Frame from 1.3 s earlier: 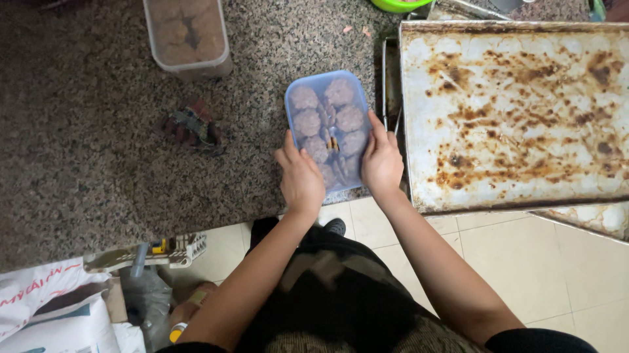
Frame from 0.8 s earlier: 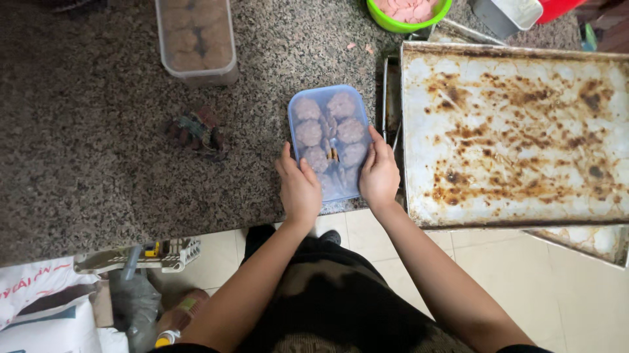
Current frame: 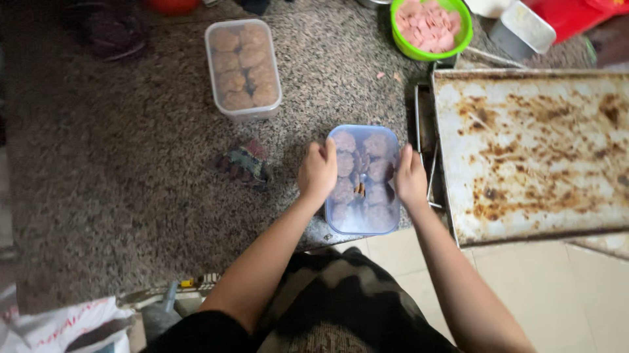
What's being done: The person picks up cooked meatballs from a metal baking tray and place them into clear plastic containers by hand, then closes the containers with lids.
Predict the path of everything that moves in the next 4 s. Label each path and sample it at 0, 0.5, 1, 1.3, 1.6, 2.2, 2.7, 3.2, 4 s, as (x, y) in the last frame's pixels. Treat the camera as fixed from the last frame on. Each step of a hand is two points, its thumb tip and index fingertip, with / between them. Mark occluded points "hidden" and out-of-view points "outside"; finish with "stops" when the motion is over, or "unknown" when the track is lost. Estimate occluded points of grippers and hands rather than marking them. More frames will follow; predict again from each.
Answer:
blue-lidded container of meatballs: (362, 179) (359, 178) (358, 177) (361, 163) (357, 165) (369, 155) (337, 132) (328, 127) (328, 127)
clear white-lidded container of meatballs: (244, 68) (244, 68) (244, 68) (244, 68) (244, 68) (252, 56) (243, 52) (240, 100) (341, 114)
left hand: (331, 140)/(324, 152) (330, 135)/(326, 148) (347, 116)/(328, 133) (350, 110)/(337, 111) (354, 123)/(353, 98) (250, 95)/(248, 99) (233, 92)/(228, 98) (214, 129)/(204, 123) (317, 154)/(307, 110)
right hand: (407, 148)/(399, 162) (397, 141)/(393, 150) (378, 116)/(380, 137) (381, 103)/(390, 116) (357, 124)/(362, 100) (403, 181)/(397, 177) (372, 150)/(368, 150) (270, 100)/(284, 92) (380, 121)/(379, 110)

